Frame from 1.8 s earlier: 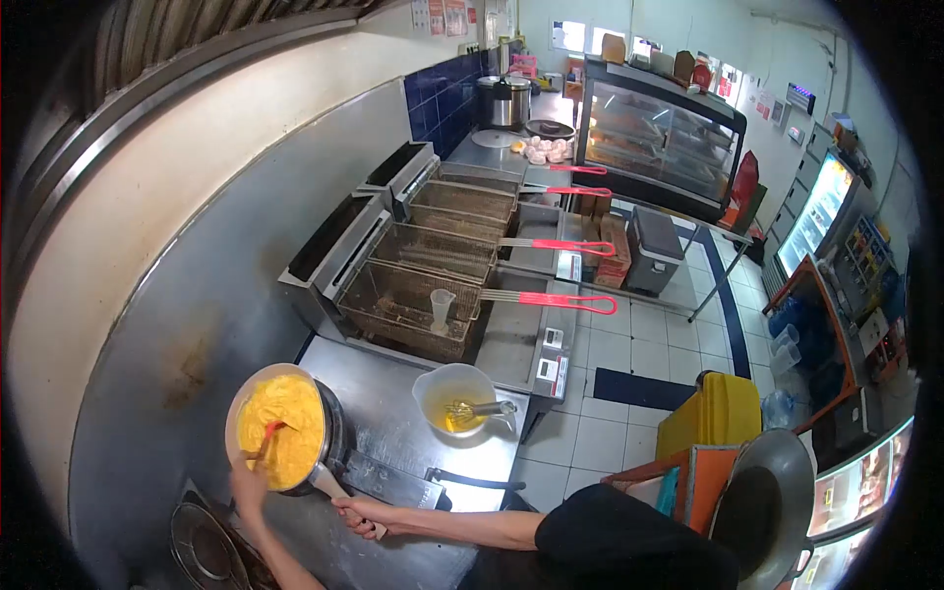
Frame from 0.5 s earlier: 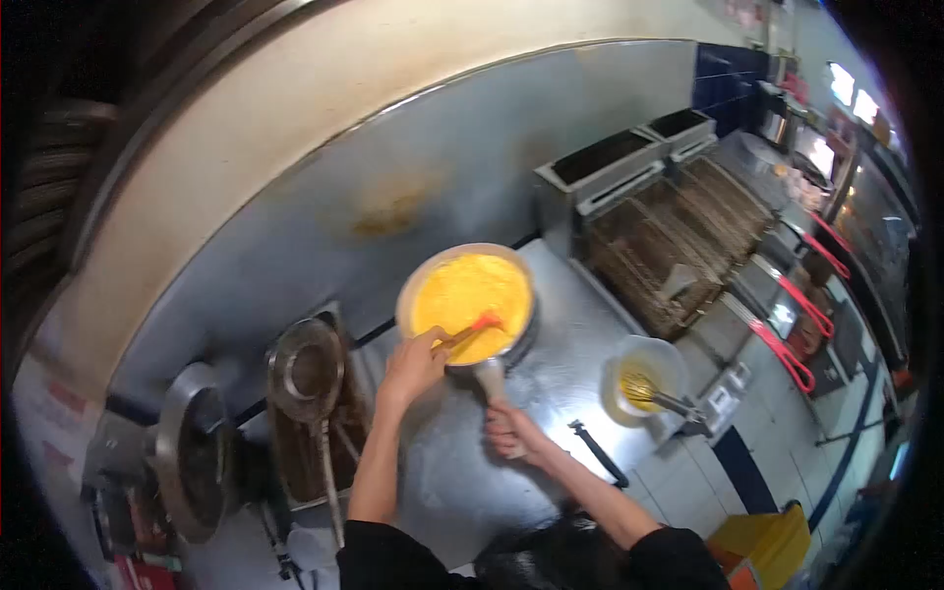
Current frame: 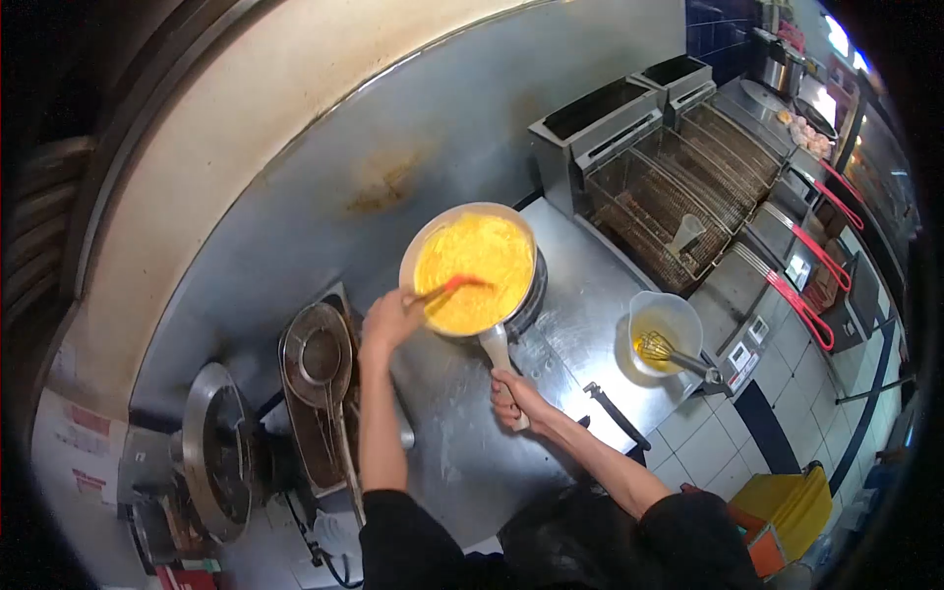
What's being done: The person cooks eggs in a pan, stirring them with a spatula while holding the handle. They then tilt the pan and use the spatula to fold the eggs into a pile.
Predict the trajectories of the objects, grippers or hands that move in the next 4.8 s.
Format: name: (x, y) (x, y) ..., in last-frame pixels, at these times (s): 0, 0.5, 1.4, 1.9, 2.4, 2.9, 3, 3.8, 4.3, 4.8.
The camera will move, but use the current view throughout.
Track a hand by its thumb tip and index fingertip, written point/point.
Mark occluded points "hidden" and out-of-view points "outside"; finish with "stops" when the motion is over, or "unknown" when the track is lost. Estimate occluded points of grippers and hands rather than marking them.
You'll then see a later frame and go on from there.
red spatula with wooden handle: (441, 292) (459, 290) (436, 249) (401, 256) (476, 232) (380, 288) (369, 307) (427, 294) (448, 291) (429, 290)
left hand: (422, 310)/(418, 302) (437, 303)/(429, 295) (419, 269)/(420, 255) (371, 269)/(369, 272) (436, 219)/(442, 221) (344, 295)/(350, 283) (336, 313)/(341, 302) (410, 311)/(405, 302) (441, 303)/(433, 299) (418, 296)/(411, 291)
right hand: (496, 372)/(498, 388) (503, 367)/(508, 381) (517, 363)/(522, 378) (512, 366)/(520, 379) (561, 317)/(553, 337) (556, 329)/(554, 342) (552, 333)/(550, 347) (517, 360)/(519, 378) (506, 366)/(507, 383) (507, 368)/(509, 383)

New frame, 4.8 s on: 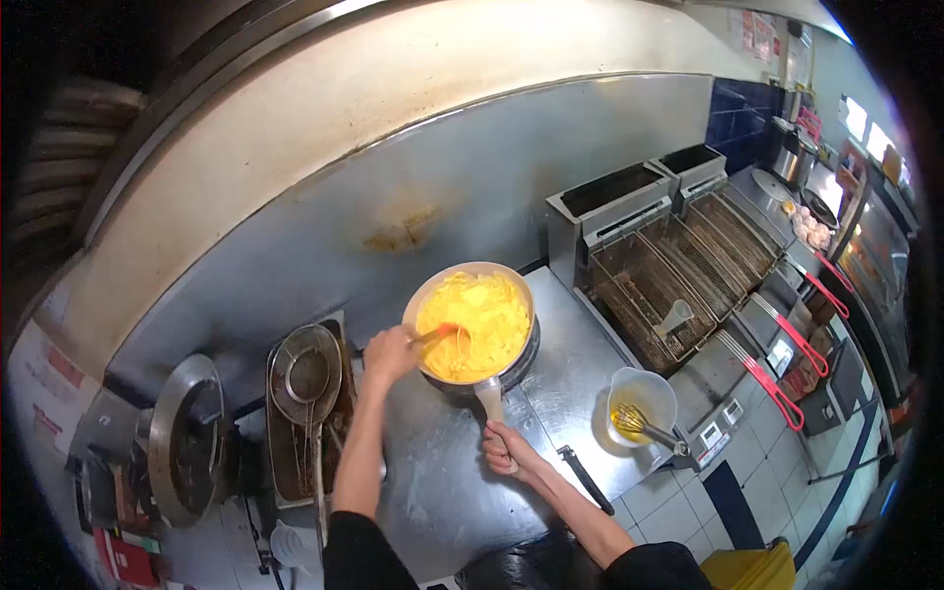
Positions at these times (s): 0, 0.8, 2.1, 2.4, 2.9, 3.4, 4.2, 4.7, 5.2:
red spatula with wooden handle: (432, 336) (444, 335) (442, 354) (422, 360) (422, 323) (415, 304) (450, 327) (443, 363) (455, 323)
left hand: (421, 340)/(415, 334) (430, 342)/(425, 335) (434, 358)/(430, 352) (412, 377)/(409, 365) (406, 342)/(408, 331) (390, 318)/(389, 312) (424, 315)/(427, 308) (411, 364)/(408, 361) (442, 330)/(436, 329)
right hand: (491, 419)/(491, 433) (496, 417)/(496, 432) (491, 417)/(491, 434) (493, 417)/(492, 434) (509, 411)/(507, 428) (504, 413)/(508, 431) (521, 406)/(525, 422) (519, 404)/(524, 420) (493, 414)/(494, 430)

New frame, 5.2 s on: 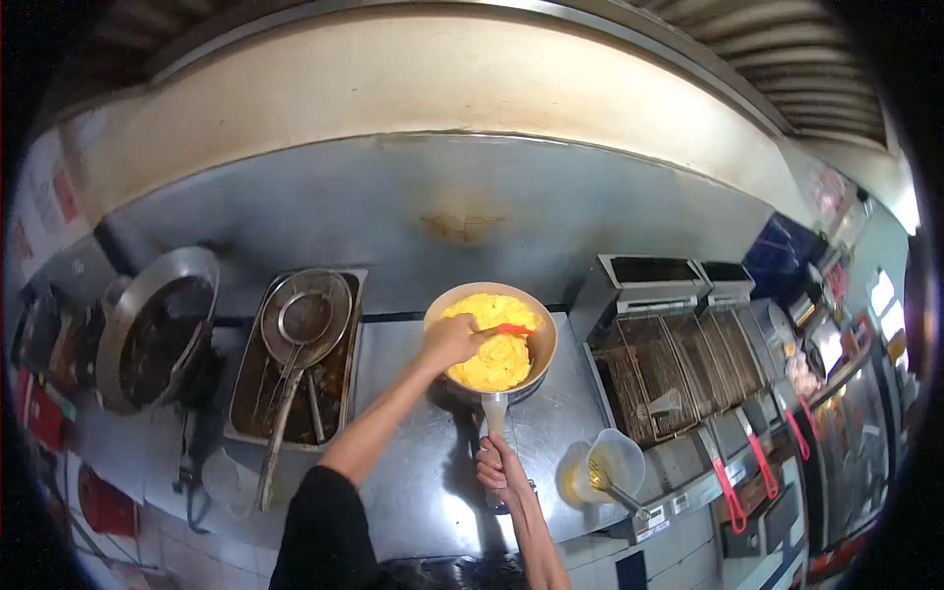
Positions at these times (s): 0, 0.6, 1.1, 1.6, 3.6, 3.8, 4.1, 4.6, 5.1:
beige frying pan: (491, 339) (512, 336) (512, 338) (515, 339) hidden (534, 357) (506, 334) (499, 337) (510, 332)
red spatula with wooden handle: (496, 330) (481, 337) (468, 336) (496, 341) hidden (497, 345) (475, 342) (483, 329) (450, 366)
left hand: (482, 332)/(473, 329) (469, 343)/(464, 337) (461, 341)/(455, 332) (478, 344)/(472, 334) unknown

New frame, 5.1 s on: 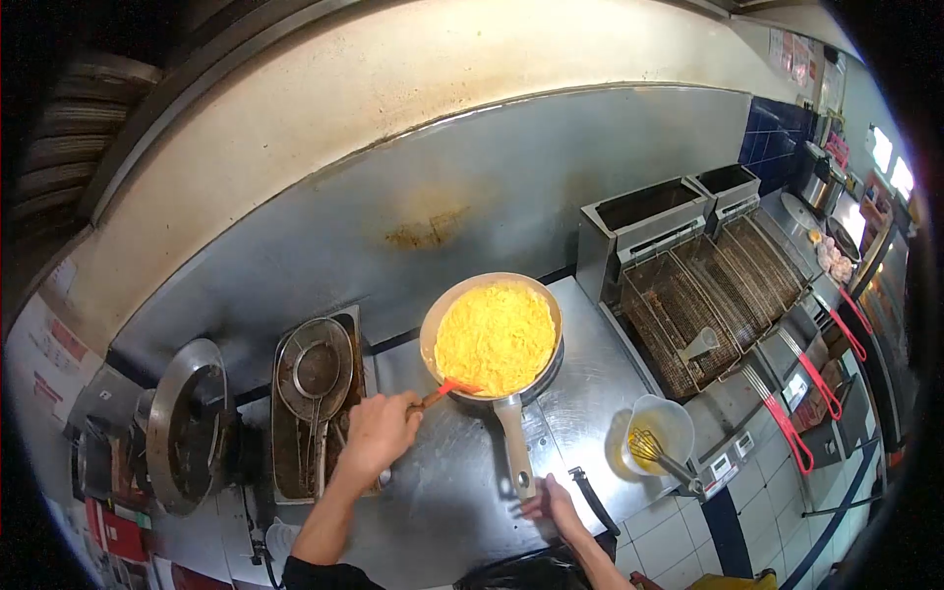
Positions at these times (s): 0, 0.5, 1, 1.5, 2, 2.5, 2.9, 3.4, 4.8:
red spatula with wooden handle: (438, 394) (476, 326) (474, 381) (437, 349) (453, 322) (428, 301) (482, 298) (420, 341) (465, 370)
left hand: (419, 409)/(416, 398) (460, 335)/(455, 327) (458, 394)/(455, 384) (417, 365)/(414, 354) (435, 336)/(438, 325) (404, 310)/(401, 309) (458, 293)/(460, 295) (383, 332)/(393, 320) (449, 380)/(447, 371)
right hand: (547, 470)/(527, 482) (512, 439)/(511, 456) (528, 435)/(529, 451) (516, 440)/(517, 456) (513, 439)/(514, 456) (505, 439)/(505, 458) (529, 434)/(535, 451) (554, 422)/(560, 438) (511, 440)/(513, 457)

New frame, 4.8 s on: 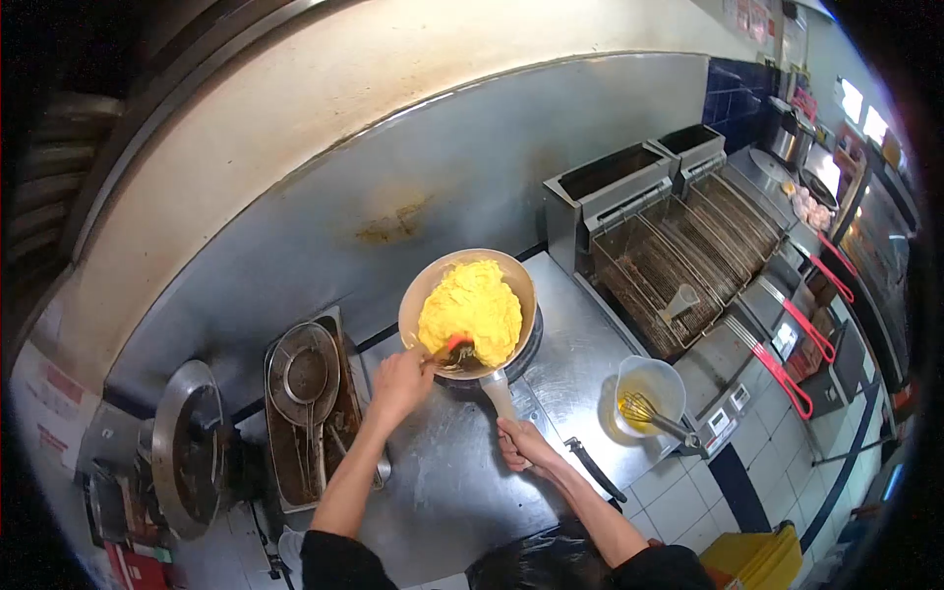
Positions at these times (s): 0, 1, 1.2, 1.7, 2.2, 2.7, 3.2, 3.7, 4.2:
red spatula with wooden handle: (444, 351) (445, 349) (454, 322) (467, 331) (457, 343) (410, 351) (423, 302) (402, 297) (447, 304)
left hand: (429, 363)/(427, 355) (425, 354)/(421, 343) (441, 337)/(437, 326) (447, 339)/(442, 328) (444, 354)/(438, 347) (394, 363)/(388, 350) (406, 314)/(405, 303) (378, 307)/(375, 307) (418, 303)/(418, 302)

